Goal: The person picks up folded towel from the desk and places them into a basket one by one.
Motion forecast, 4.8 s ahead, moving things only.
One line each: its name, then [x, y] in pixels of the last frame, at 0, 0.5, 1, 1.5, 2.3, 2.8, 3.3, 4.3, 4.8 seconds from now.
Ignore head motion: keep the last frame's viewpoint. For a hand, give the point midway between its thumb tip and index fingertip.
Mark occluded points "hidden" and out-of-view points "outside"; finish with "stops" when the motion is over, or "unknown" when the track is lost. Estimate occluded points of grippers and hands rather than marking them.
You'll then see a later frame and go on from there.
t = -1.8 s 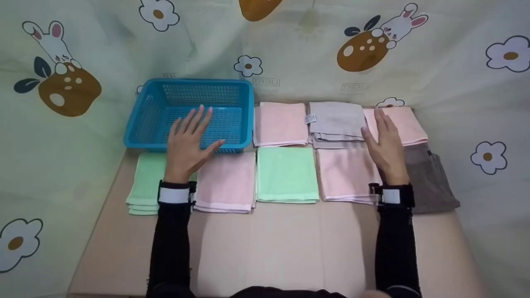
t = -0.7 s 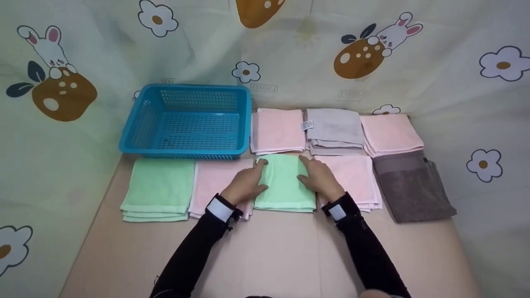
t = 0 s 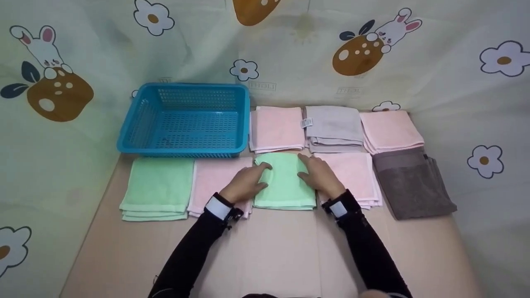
folded green towel: [284, 180] [287, 174] [278, 159] [246, 129] [211, 111] [214, 122] stops
left hand: [268, 178] [269, 172] [260, 155] [225, 125] [192, 111] [195, 124] [195, 136] [204, 151] [204, 181]
right hand: [295, 166] [301, 158] [294, 143] [262, 112] [223, 101] [222, 113] [231, 126] [243, 115] [249, 127]

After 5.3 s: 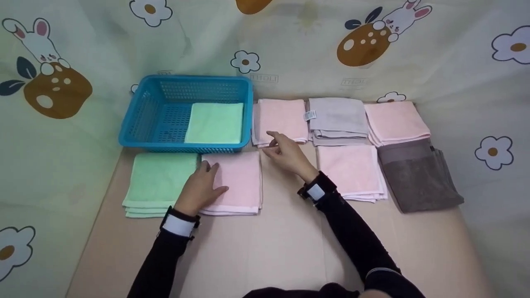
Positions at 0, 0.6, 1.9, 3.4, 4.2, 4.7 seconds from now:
folded pink towel: [233, 183] [264, 184] [280, 174] [218, 100] [217, 120] [218, 120]
left hand: [219, 178] [251, 178] [258, 166] [191, 96] [203, 127] [204, 127]
right hand: [262, 142] [283, 153] [292, 155] [239, 79] [233, 108] [236, 110]

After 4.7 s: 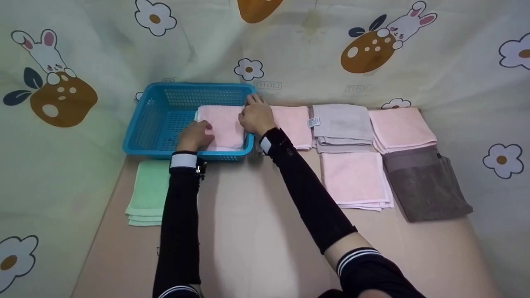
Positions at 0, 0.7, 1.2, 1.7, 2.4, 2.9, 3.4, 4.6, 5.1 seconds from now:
folded green towel: [149, 193] [149, 193] [169, 191] [190, 191] [246, 193] [253, 193] [276, 194] [283, 175] [260, 143]
left hand: [208, 135] [181, 130] [143, 177] [165, 180] [221, 179] [232, 179] [252, 180] [260, 159] [237, 129]
right hand: [239, 118] [239, 112] [247, 107] [248, 107] [247, 106] [284, 142] [290, 180] [297, 165] [275, 128]

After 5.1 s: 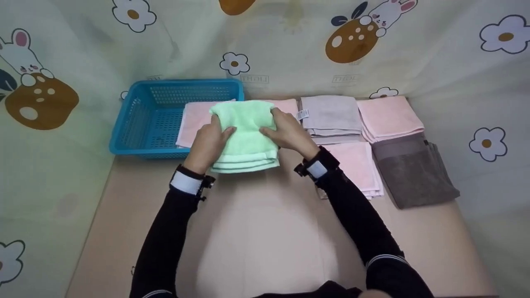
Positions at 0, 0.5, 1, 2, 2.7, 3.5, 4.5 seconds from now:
folded green towel: [245, 136] [216, 115] [208, 120] stops
folded pink towel: [285, 108] [285, 108] [285, 108] [285, 108] [267, 130] [271, 170] [272, 168]
left hand: [224, 124] [193, 104] [182, 112] [212, 134] [212, 136] [212, 136] [256, 176]
right hand: [263, 121] [234, 100] [222, 108] [247, 103] [266, 131] [271, 171] [288, 157]

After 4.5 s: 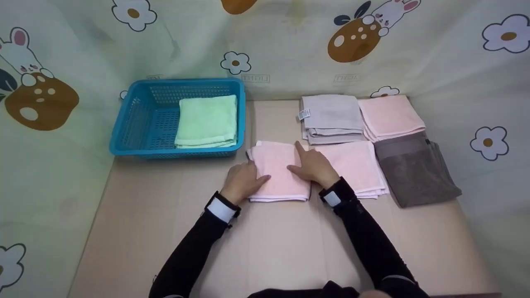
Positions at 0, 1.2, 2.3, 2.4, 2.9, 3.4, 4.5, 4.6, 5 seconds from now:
folded pink towel: [279, 171] [285, 159] [215, 112] [213, 111] [210, 118] [210, 118] [277, 118] stops
blue plastic basket: [180, 118] [180, 118] [180, 118] [180, 118] [180, 118] [180, 118] [187, 116] [193, 116] [226, 116]
left hand: [258, 176] [263, 162] [195, 119] [194, 118] [188, 124] [190, 121] [241, 146] [249, 146] [281, 148]
right hand: [290, 157] [294, 142] [229, 98] [228, 99] [222, 110] [226, 113] [330, 159] [336, 163] [340, 166]

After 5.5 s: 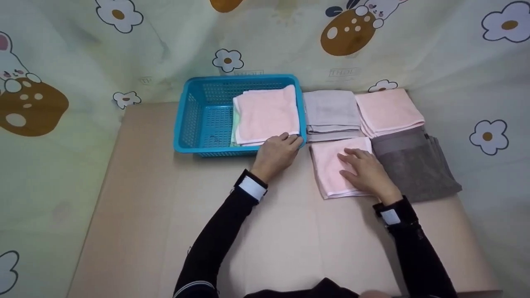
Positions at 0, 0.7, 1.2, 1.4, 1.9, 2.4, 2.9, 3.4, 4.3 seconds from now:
folded pink towel: [342, 167] [342, 167] [339, 177] [327, 186] [288, 193] [288, 192] [289, 192] [290, 193] [296, 192]
left hand: [297, 146] [264, 135] [183, 123] [183, 124] [181, 124] [211, 138] [262, 193] [265, 192] [266, 190]
right hand: [337, 165] [337, 165] [331, 175] [318, 186] [280, 192] [285, 187] [297, 173] [298, 176] [304, 172]

